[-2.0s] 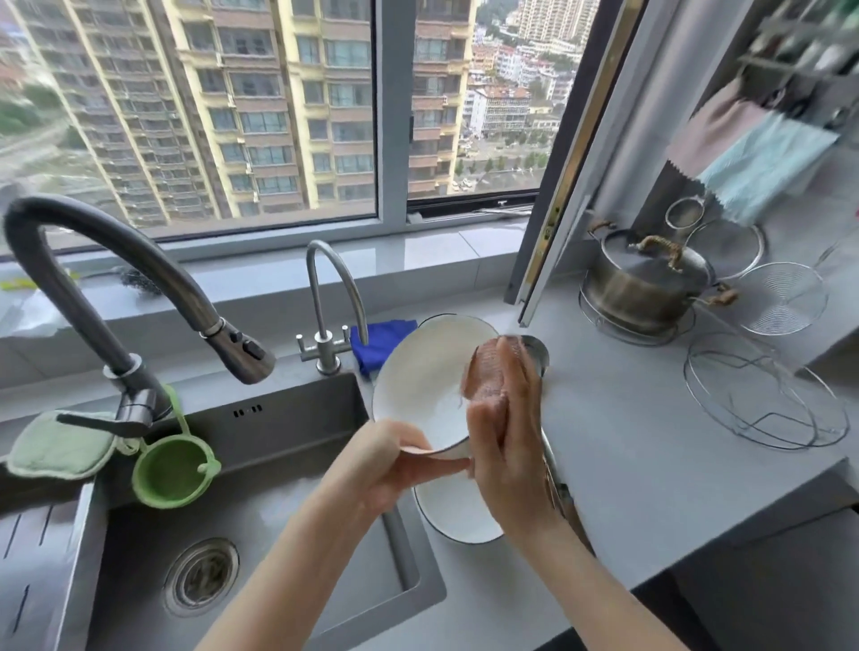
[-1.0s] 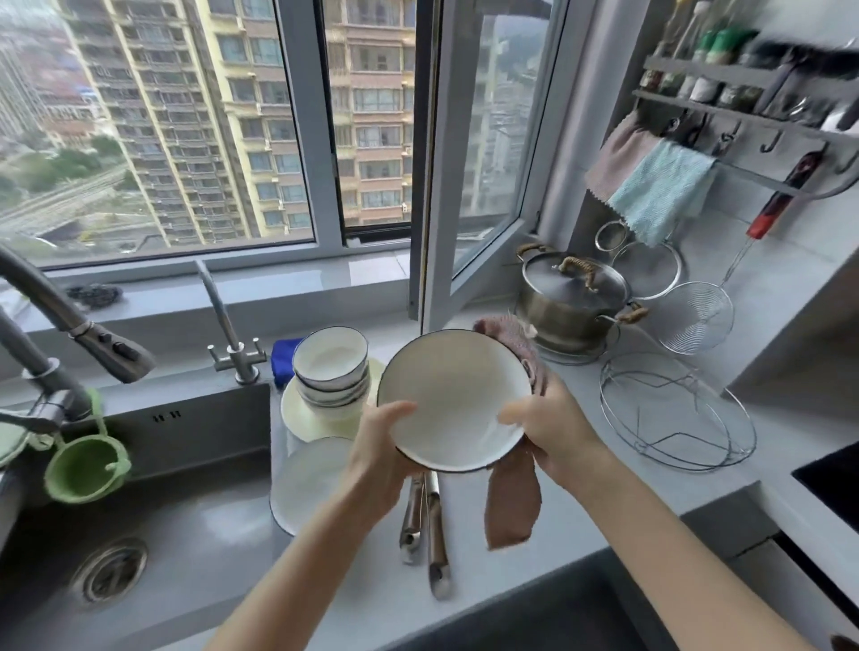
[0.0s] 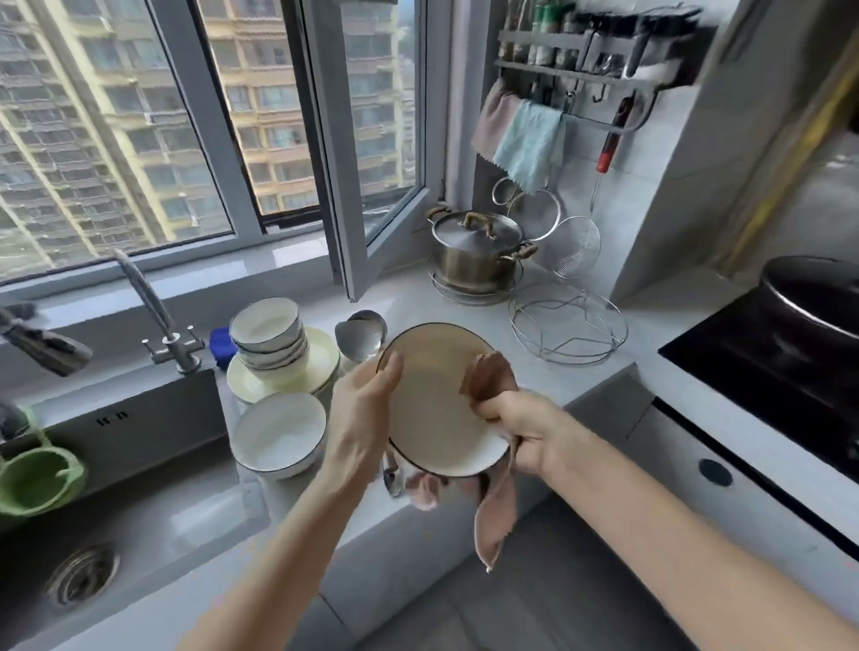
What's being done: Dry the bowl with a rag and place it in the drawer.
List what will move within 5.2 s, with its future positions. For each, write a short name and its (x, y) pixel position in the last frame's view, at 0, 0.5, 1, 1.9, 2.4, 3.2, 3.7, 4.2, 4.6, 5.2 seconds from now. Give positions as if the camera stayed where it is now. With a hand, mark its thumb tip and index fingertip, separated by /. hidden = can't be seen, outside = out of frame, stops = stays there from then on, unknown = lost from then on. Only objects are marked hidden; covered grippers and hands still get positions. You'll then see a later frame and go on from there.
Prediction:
large white bowl with dark rim: (443, 400) outside hidden hidden hidden outside outside outside hidden hidden
pink rag: (493, 456) (680, 590) outside hidden hidden outside outside outside outside outside
left hand: (410, 349)/(424, 353) (640, 602)/(687, 575) outside outside outside outside outside outside outside outside
right hand: (465, 417)/(456, 410) (693, 610)/(656, 605) outside unknown

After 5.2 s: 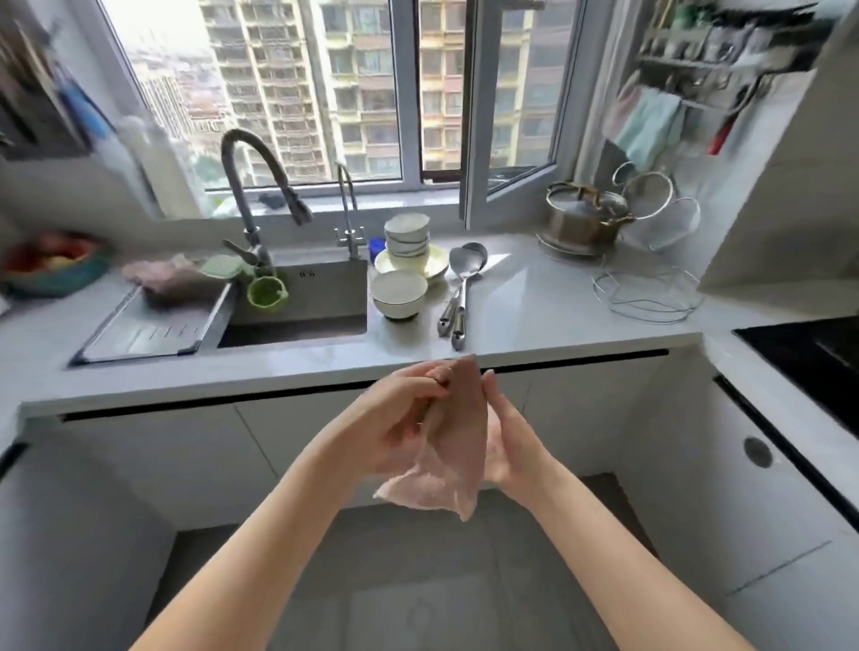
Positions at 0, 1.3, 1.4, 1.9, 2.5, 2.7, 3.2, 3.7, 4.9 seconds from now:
large white bowl with dark rim: (399, 294) (378, 296) (364, 287) (306, 260) (292, 262) (297, 258) (309, 275) (316, 263) (318, 267)
pink rag: (443, 443) (422, 250) (415, 249) (370, 247) (302, 253) (322, 246) (321, 271) (304, 246) (360, 232)
left hand: (445, 396)/(471, 371) (352, 297)/(363, 298) (343, 285)/(349, 290) (307, 263)/(298, 256) (285, 223)/(297, 253) (290, 222)/(297, 249) (301, 250)/(310, 263) (306, 234)/(322, 252) (305, 267)/(314, 271)
right hand: (483, 366)/(445, 389) (427, 245)/(420, 227) (420, 242)/(413, 225) (377, 240)/(368, 223) (289, 246)/(285, 256) (294, 265)/(296, 273) (301, 269)/(298, 273) (297, 249)/(300, 256) (356, 233)/(362, 220)

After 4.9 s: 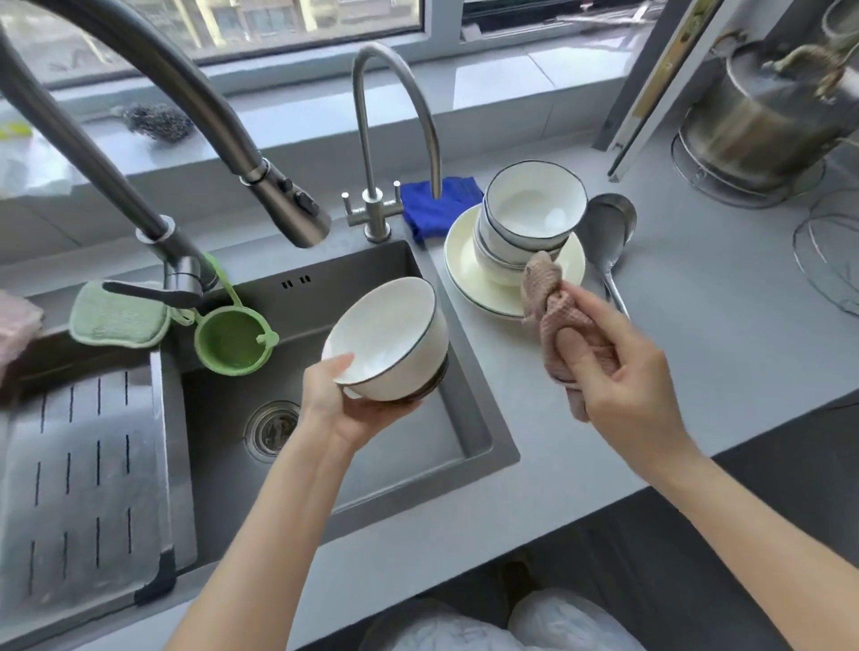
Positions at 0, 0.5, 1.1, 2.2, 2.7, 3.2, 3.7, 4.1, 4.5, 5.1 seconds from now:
large white bowl with dark rim: (388, 341) (442, 265) (457, 219) (523, 189) (514, 240) (506, 327) (688, 424) outside outside outside
pink rag: (564, 329) (510, 250) (534, 260) (574, 201) (544, 165) (524, 221) (761, 388) outside hidden outside
left hand: (369, 359)/(377, 348) (426, 345)/(444, 317) (424, 278)/(419, 247) (470, 264)/(439, 188) (403, 227)/(430, 232) (427, 258)/(449, 259) (606, 398)/(609, 360) outside outside outside
right hand: (553, 331)/(554, 281) (509, 211)/(492, 170) (523, 214)/(513, 203) (536, 222)/(553, 186) (529, 195)/(525, 150) (553, 259)/(529, 194) (724, 401)/(745, 381) outside unknown

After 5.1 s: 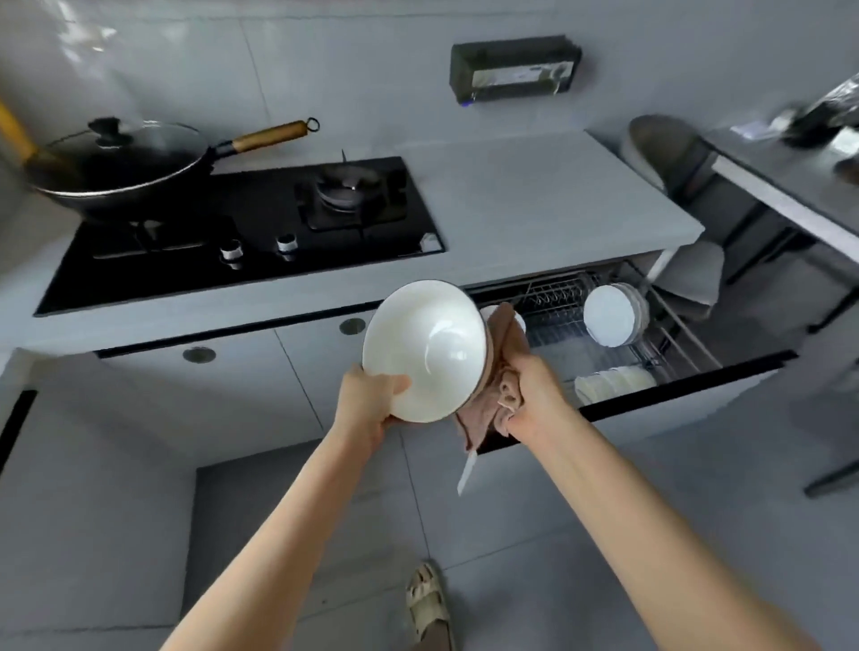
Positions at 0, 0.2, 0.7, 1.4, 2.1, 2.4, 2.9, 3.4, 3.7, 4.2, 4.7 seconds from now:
large white bowl with dark rim: (425, 352) (454, 309) (559, 315) (525, 299) (509, 310) (510, 306) (525, 272) hidden hidden hidden hidden
pink rag: (494, 383) (533, 333) (606, 327) (546, 302) (531, 319) (542, 317) (494, 308) (186, 481) outside outside outside
left hand: (406, 382)/(393, 360) (428, 337)/(422, 314) (531, 345)/(521, 333) (503, 325)/(489, 315) (490, 331)/(476, 322) (492, 328)/(472, 323) (486, 303)/(468, 303) (157, 498)/(157, 496) outside unknown
right hand: (501, 320)/(483, 346) (537, 304)/(529, 279) (593, 325)/(596, 311) (544, 310)/(549, 300) (521, 319)/(532, 312) (527, 313)/(541, 310) (486, 318)/(483, 314) (150, 463)/(118, 462) outside outside outside

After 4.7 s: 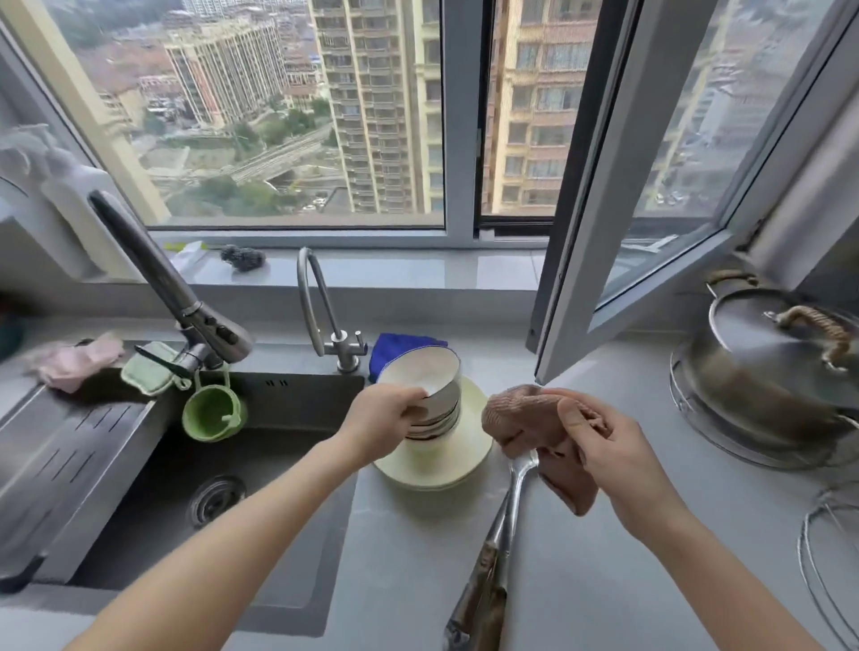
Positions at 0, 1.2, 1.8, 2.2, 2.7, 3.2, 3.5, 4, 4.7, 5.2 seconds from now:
small white bowl with dark rim: (420, 377) (347, 420) (295, 478) (270, 454) (234, 452) (258, 448) (278, 455) (293, 455) (252, 464) (260, 493)
pink rag: (540, 432) (357, 369) (292, 461) (265, 419) (264, 439) (300, 449) (310, 455) (328, 462) (205, 472) (209, 507)
left hand: (421, 408)/(417, 412) (319, 371)/(359, 391) (292, 406)/(321, 431) (255, 406)/(288, 425) (224, 406)/(245, 424) (233, 399)/(226, 432) (262, 420)/(283, 421) (260, 421)/(281, 420) (255, 410)/(251, 452) (278, 436)/(263, 481)
right hand: (558, 402)/(536, 395) (388, 397)/(356, 378) (302, 471)/(266, 468) (289, 368)/(264, 389) (258, 456)/(271, 370) (283, 458)/(297, 441) (306, 467)/(308, 439) (300, 478)/(332, 447) (171, 499)/(187, 515) (214, 503)/(200, 540)

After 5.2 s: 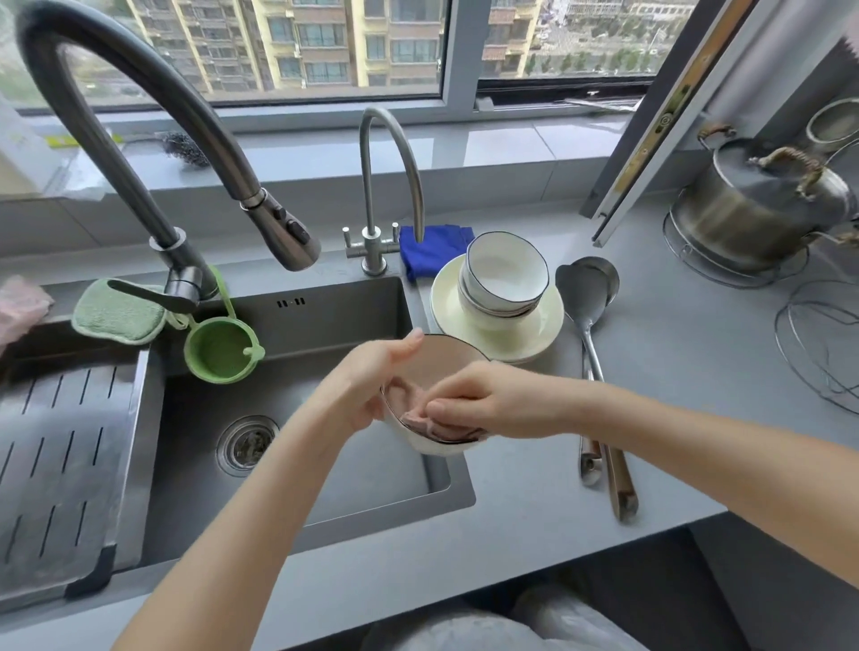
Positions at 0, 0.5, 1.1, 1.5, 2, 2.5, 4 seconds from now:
small white bowl with dark rim: (439, 392) (470, 308) (593, 295) (795, 400) outside outside outside
pink rag: (423, 413) (539, 247) (610, 365) outside outside hidden outside
left hand: (425, 335)/(433, 381) (469, 350)/(484, 315) (554, 270)/(573, 259) (738, 410)/(765, 358) outside outside outside
right hand: (421, 409)/(439, 444) (521, 299)/(504, 249) (629, 298)/(608, 282) outside outside unknown

